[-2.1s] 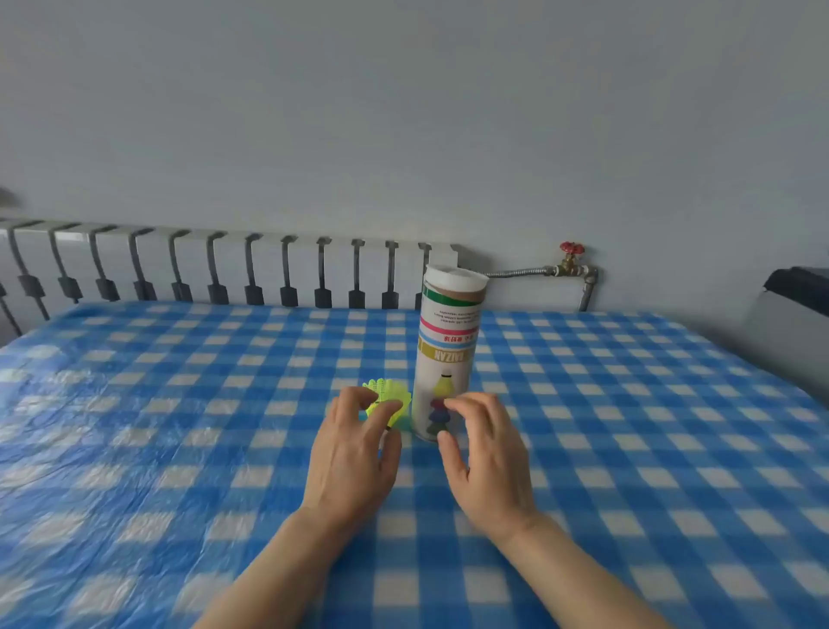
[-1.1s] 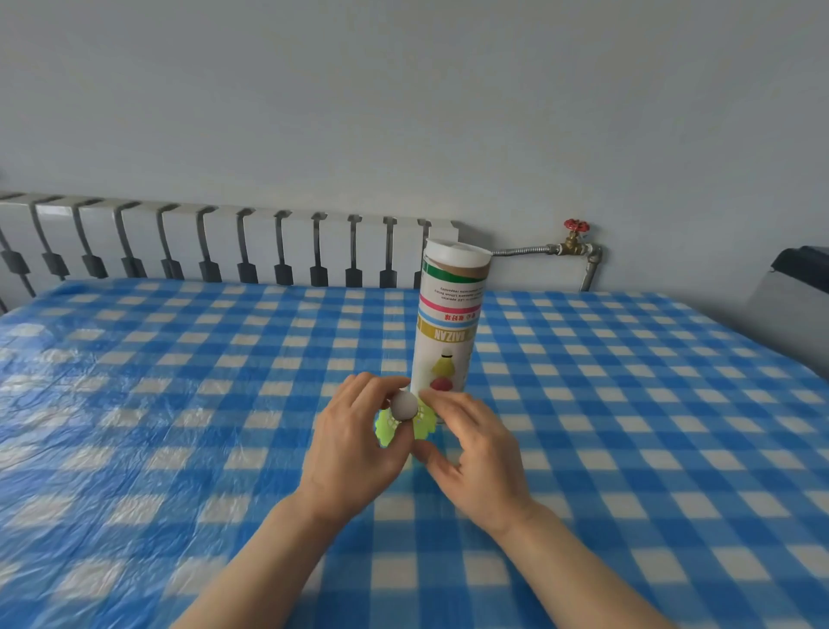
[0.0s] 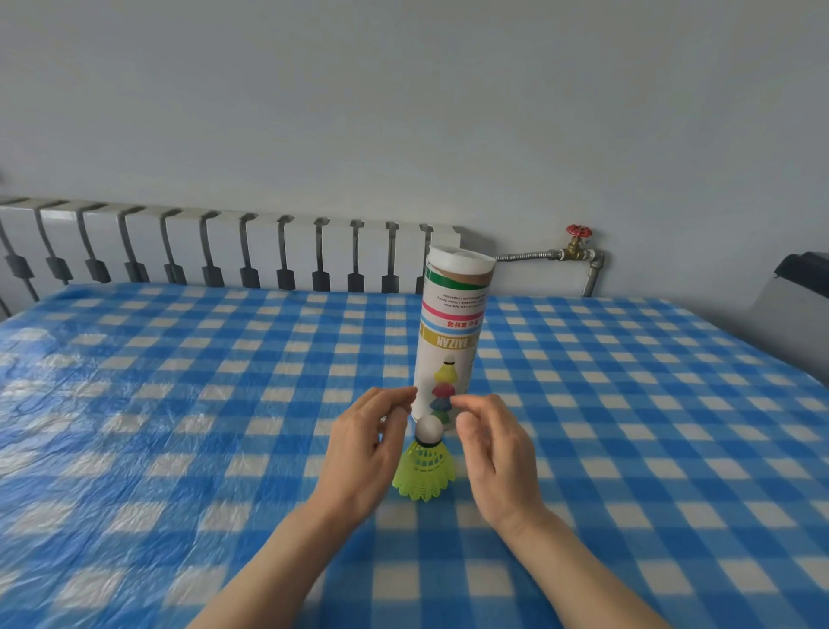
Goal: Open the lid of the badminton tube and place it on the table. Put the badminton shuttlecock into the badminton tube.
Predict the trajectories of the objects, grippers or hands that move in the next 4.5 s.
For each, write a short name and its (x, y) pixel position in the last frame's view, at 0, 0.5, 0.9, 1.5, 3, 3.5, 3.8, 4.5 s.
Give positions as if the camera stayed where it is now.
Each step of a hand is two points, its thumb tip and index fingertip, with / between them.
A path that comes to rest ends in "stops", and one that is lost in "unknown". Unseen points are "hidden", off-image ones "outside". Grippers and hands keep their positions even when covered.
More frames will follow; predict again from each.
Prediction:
yellow-green shuttlecock: (425, 463) (425, 463) (425, 463) (425, 463) (425, 463) (427, 463) (390, 395) (408, 247)
white printed badminton tube: (449, 340) (450, 343) (452, 341) (452, 343) (465, 339) (464, 341) (459, 348) (437, 379)
white plastic tube lid: (461, 259) (461, 262) (462, 261) (447, 260) (381, 405) stops
left hand: (400, 404)/(422, 388) (403, 379)/(408, 334) (416, 368)/(417, 331) (420, 274)/(435, 257) (351, 380)/(359, 389) (442, 455)/(436, 421) (392, 378)/(398, 362) (382, 231)/(398, 229)
right hand: (462, 407)/(449, 400) (428, 369)/(475, 324) (414, 368)/(455, 335) (425, 377)/(458, 324) (433, 367)/(474, 324) (430, 370)/(472, 325) (424, 378)/(467, 336) (402, 410)/(443, 364)

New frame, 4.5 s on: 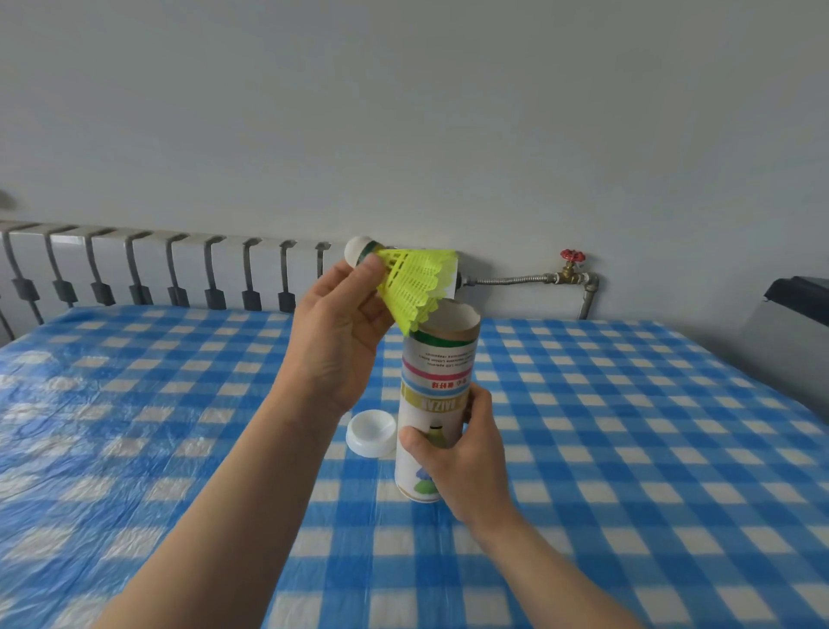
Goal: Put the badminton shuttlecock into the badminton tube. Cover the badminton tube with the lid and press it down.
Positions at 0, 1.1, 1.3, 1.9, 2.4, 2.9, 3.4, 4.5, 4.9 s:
yellow-green shuttlecock: (405, 278) (438, 298) (435, 300) (432, 305) (439, 312) (435, 325) hidden hidden hidden
left hand: (381, 262)/(396, 260) (423, 280)/(428, 261) (422, 281)/(431, 263) (421, 284)/(416, 249) (429, 291)/(429, 268) (400, 295)/(438, 295) (411, 308)/(437, 314) (385, 421)/(361, 381) (398, 418)/(363, 380)
right hand: (399, 433)/(440, 388) (486, 297)/(495, 263) (468, 287)/(469, 271) (454, 303)/(455, 315) (465, 291)/(456, 285) (415, 338)/(433, 293) (417, 343)/(432, 327) (394, 438)/(452, 359) (390, 452)/(436, 395)

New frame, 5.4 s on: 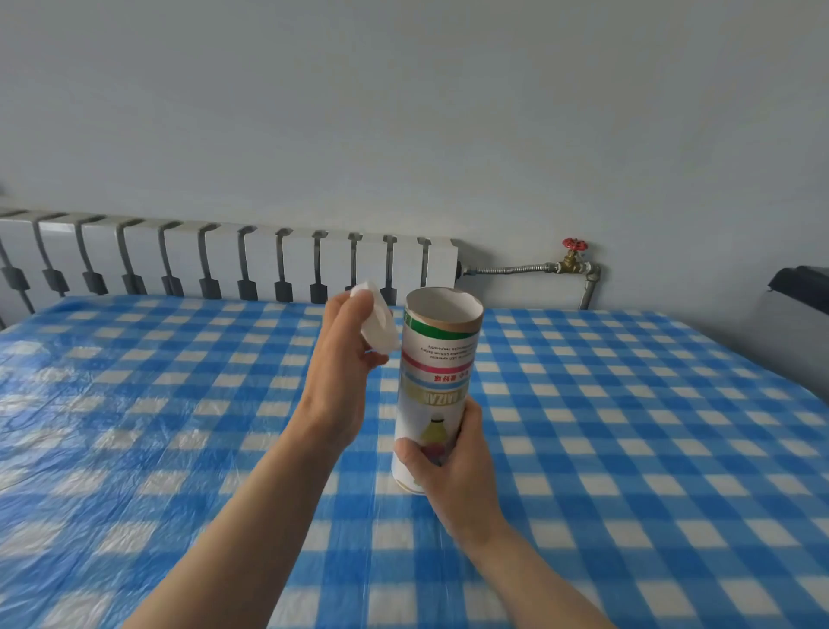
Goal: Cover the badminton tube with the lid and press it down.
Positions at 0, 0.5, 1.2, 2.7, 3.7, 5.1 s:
white plastic tube lid: (376, 319) (400, 281) (445, 297) stops
left hand: (370, 296)/(388, 298) (402, 273)/(382, 260) (476, 300)/(430, 267) (428, 291)/(443, 276) (423, 302)/(441, 276) (421, 483)/(410, 422)
right hand: (391, 442)/(433, 391) (390, 441)/(434, 388) (392, 444)/(433, 388) (460, 301)/(444, 273) (460, 311)/(443, 276) (420, 487)/(445, 413)

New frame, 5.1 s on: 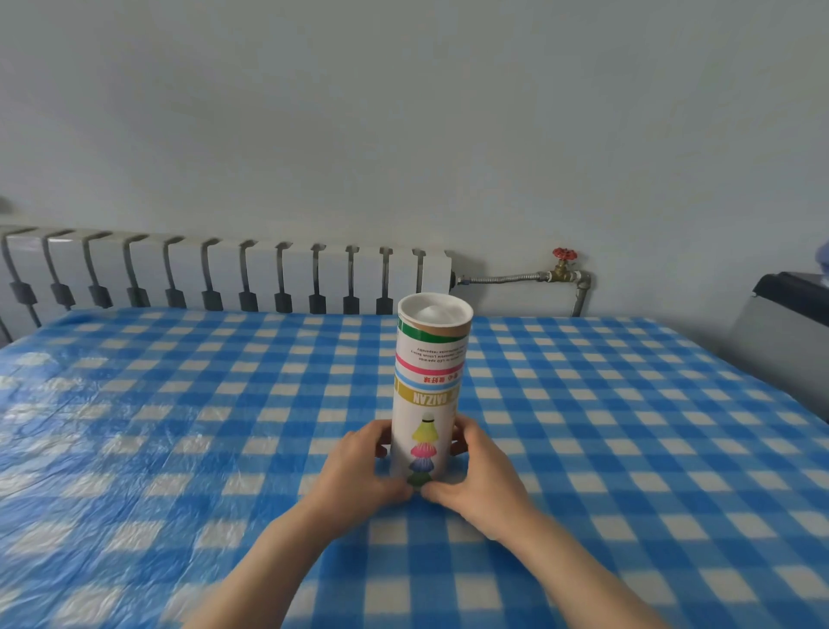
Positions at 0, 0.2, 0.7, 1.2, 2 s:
white printed badminton tube: (426, 397) (427, 396) (425, 361) (422, 340) (421, 354)
white plastic tube lid: (435, 310) (436, 310) (432, 278) (430, 265) (427, 281)
left hand: (415, 483)/(405, 425) (415, 474)/(400, 425) (413, 433)/(400, 392) (411, 406)/(397, 371) (411, 419)/(399, 386)
right hand: (414, 487)/(438, 416) (411, 484)/(437, 419) (408, 437)/(434, 387) (403, 410)/(427, 371) (406, 419)/(427, 380)

